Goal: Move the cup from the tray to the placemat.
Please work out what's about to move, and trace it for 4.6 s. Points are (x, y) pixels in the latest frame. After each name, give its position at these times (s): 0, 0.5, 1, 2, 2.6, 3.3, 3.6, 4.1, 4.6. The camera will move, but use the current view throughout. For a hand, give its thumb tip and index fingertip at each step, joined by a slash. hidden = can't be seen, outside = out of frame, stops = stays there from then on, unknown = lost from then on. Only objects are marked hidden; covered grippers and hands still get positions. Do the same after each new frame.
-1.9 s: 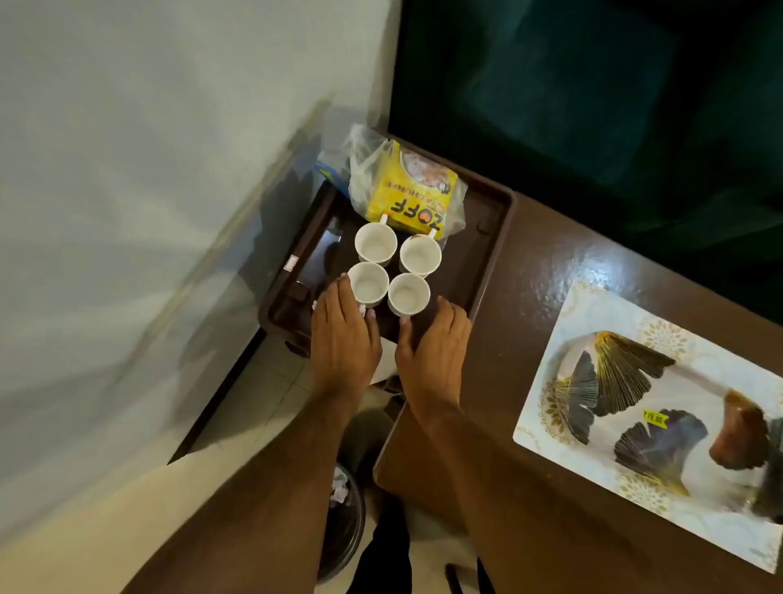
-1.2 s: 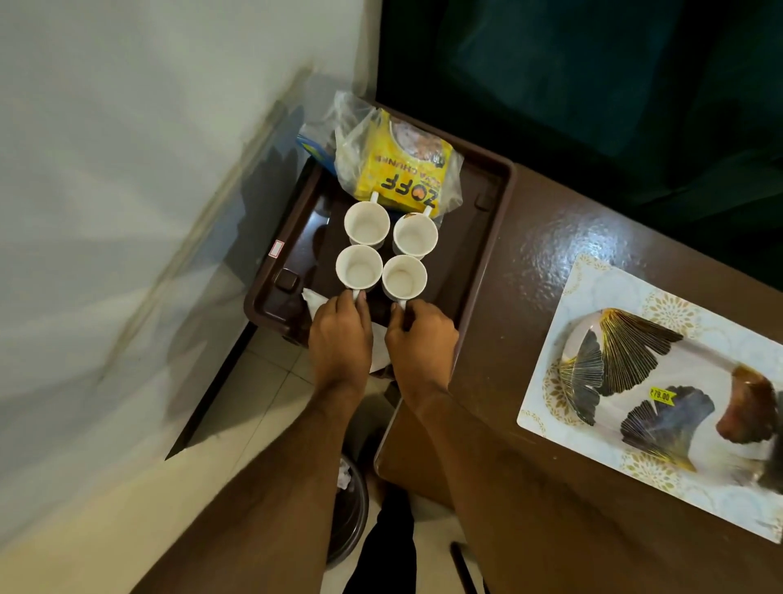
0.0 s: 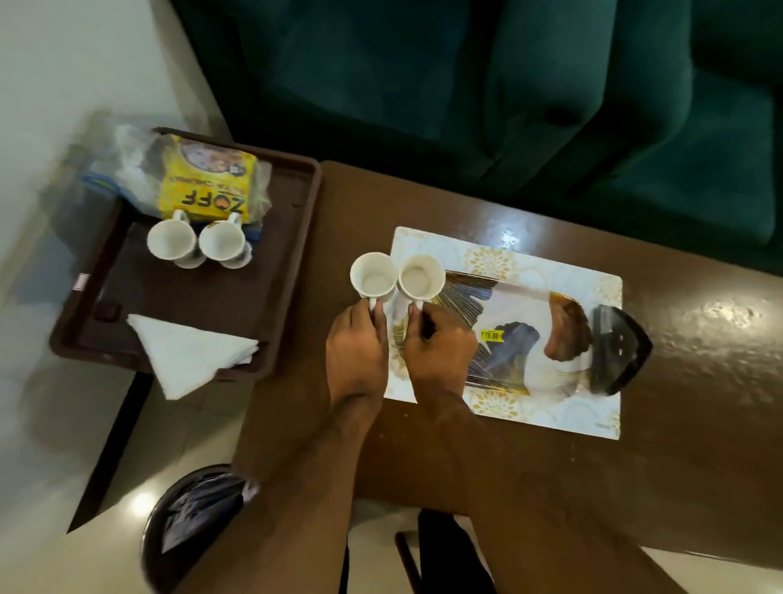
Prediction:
small white cup: (373, 276) (470, 325) (481, 343) stops
small white cup: (422, 277) (515, 331) (523, 351) (523, 356) (525, 349) stops
left hand: (375, 305)/(373, 316) (472, 353)/(462, 357) (483, 372)/(473, 372) (484, 374)/(469, 379) (486, 377)/(467, 376) (427, 337)/(388, 298) (322, 294)/(276, 254) (182, 246)/(153, 213) (189, 243)/(156, 212)
right hand: (419, 310)/(417, 318) (508, 361)/(506, 367) (522, 382)/(521, 385) (520, 385)/(520, 391) (514, 382)/(519, 385) (486, 347)/(521, 313) (371, 295)/(403, 249) (255, 234)/(254, 208) (227, 230)/(233, 212)

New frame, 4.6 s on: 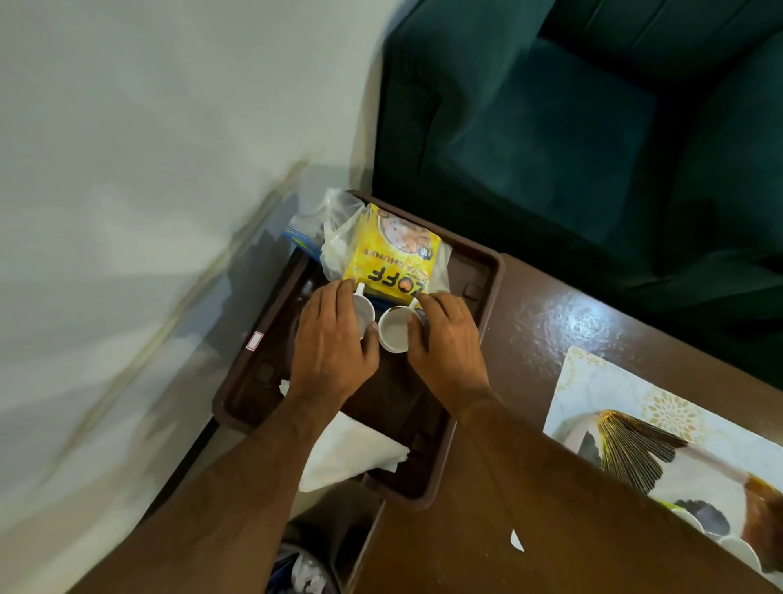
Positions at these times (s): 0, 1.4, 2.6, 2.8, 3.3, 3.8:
small white cup: (362, 315) (355, 325) (506, 334) (587, 357) (696, 431) (694, 457)
small white cup: (396, 329) (402, 332) (562, 346) (644, 374) (758, 457) (741, 484)
left hand: (371, 327)/(346, 285) (321, 342)/(324, 331) (496, 371)/(490, 380) (578, 395)/(568, 392) (681, 464)/(673, 467) (680, 477)/(665, 474)
right hand: (413, 322)/(421, 302) (435, 348)/(433, 335) (575, 379)/(571, 377) (655, 407)/(652, 402) (770, 494)/(771, 499) (758, 521)/(764, 527)

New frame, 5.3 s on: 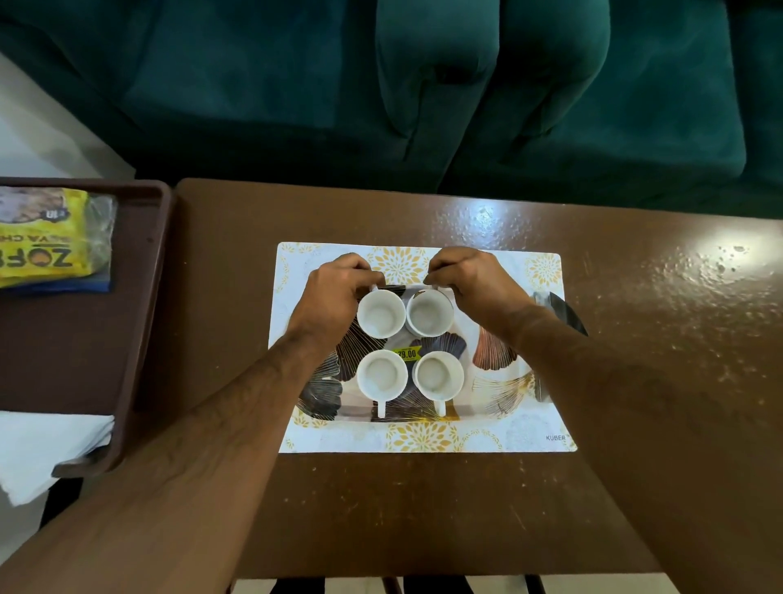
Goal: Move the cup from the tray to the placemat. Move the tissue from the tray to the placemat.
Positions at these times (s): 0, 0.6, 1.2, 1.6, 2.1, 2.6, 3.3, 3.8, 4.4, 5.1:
folded white tissue: (43, 448) (43, 448) (43, 448) (43, 448) (43, 448) (43, 448) (43, 448) (43, 448) (43, 448) outside
left hand: (363, 292)/(382, 284) (355, 290)/(385, 276) (360, 290)/(390, 276) (362, 289)/(393, 276) (355, 291)/(387, 263) (338, 264)/(330, 233) (21, 318)/outside outside (11, 501)/outside outside
right hand: (458, 286)/(432, 280) (448, 291)/(426, 283) (453, 290)/(432, 282) (453, 289)/(435, 283) (454, 289)/(431, 277) (412, 263)/(417, 222) (107, 299)/(110, 231) outside (3, 467)/(0, 418) outside

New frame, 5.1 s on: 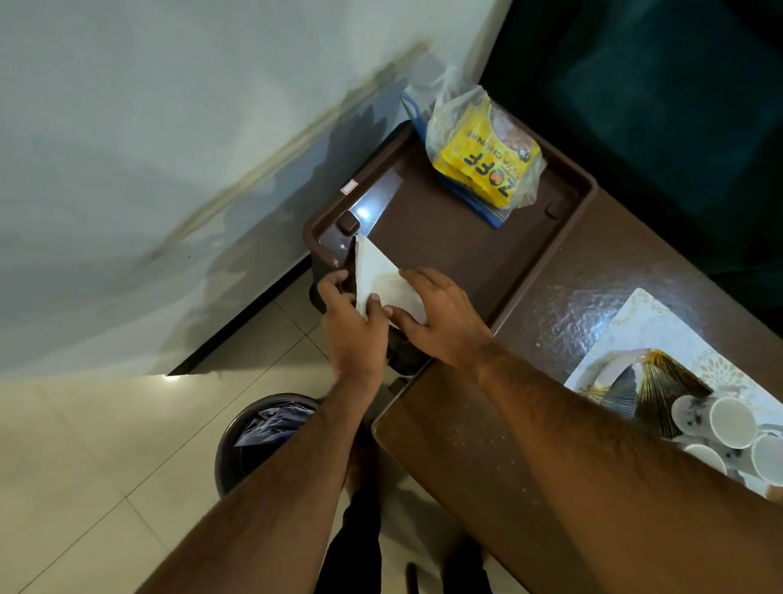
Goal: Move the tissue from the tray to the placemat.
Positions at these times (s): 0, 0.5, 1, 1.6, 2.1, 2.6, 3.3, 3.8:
folded white tissue: (385, 288) (429, 252) (433, 259) (463, 235) (609, 250) outside outside outside
left hand: (372, 294)/(342, 274) (402, 237)/(403, 214) (402, 267)/(414, 236) (428, 227)/(433, 219) (555, 230)/(583, 225) outside outside outside
right hand: (389, 308)/(402, 268) (448, 285)/(439, 268) (447, 296)/(450, 259) (477, 270)/(482, 241) (615, 283)/(625, 267) outside outside outside

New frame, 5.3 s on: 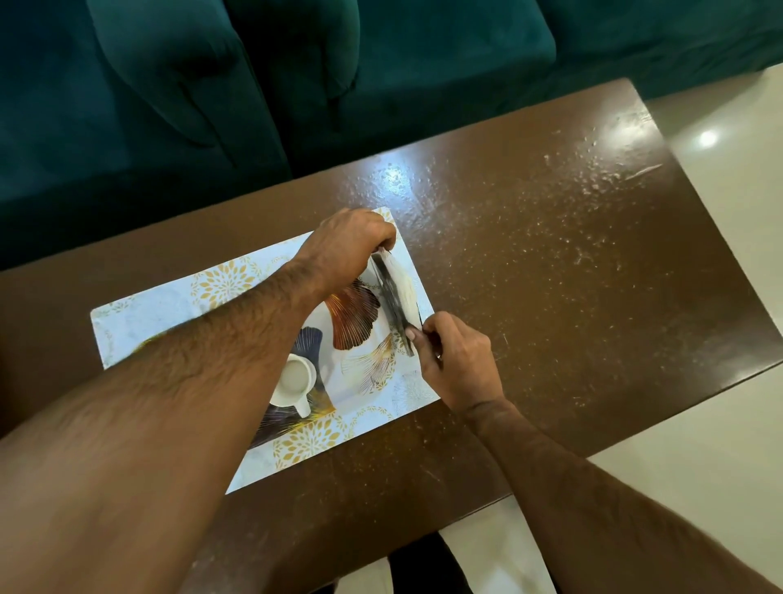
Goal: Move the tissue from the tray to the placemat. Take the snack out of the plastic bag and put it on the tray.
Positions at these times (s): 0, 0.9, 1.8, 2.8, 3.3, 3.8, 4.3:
left hand: (359, 241)/(385, 243) (351, 251)/(350, 213) outside outside outside outside outside
right hand: (415, 328)/(430, 335) (398, 295)/(432, 264) outside outside outside outside outside

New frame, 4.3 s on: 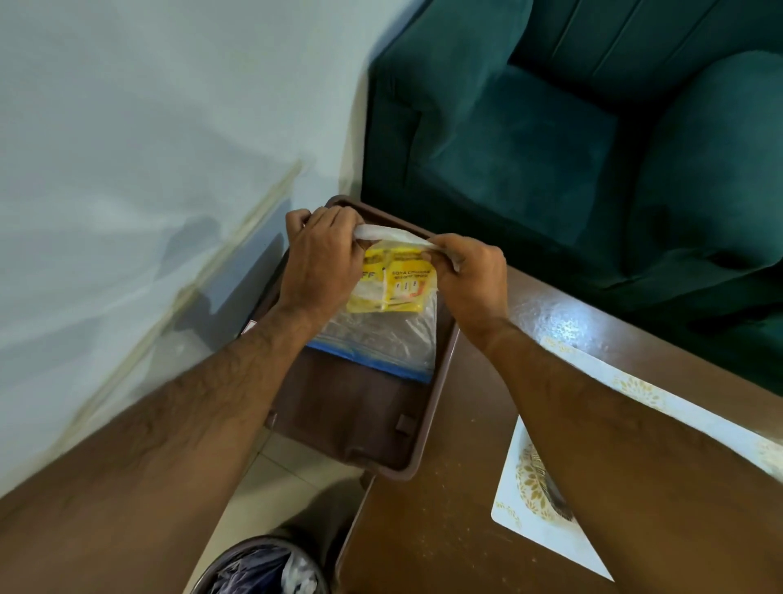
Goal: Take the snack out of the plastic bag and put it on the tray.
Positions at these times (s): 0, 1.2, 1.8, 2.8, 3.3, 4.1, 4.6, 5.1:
clear plastic zip bag: (377, 301) (417, 263) (434, 294) (400, 351) (405, 386) (363, 385) (189, 512) outside
left hand: (353, 233)/(356, 232) (387, 214)/(319, 149) (377, 245)/(355, 235) (296, 300)/(325, 296) (379, 334)/(381, 320) (329, 340)/(340, 341) (184, 491)/(168, 467) outside
right hand: (430, 250)/(427, 244) (500, 189)/(500, 177) (466, 293)/(473, 273) (470, 288)/(453, 326) (391, 350)/(390, 314) (356, 370)/(367, 320) (224, 503)/(199, 447) outside/(197, 569)

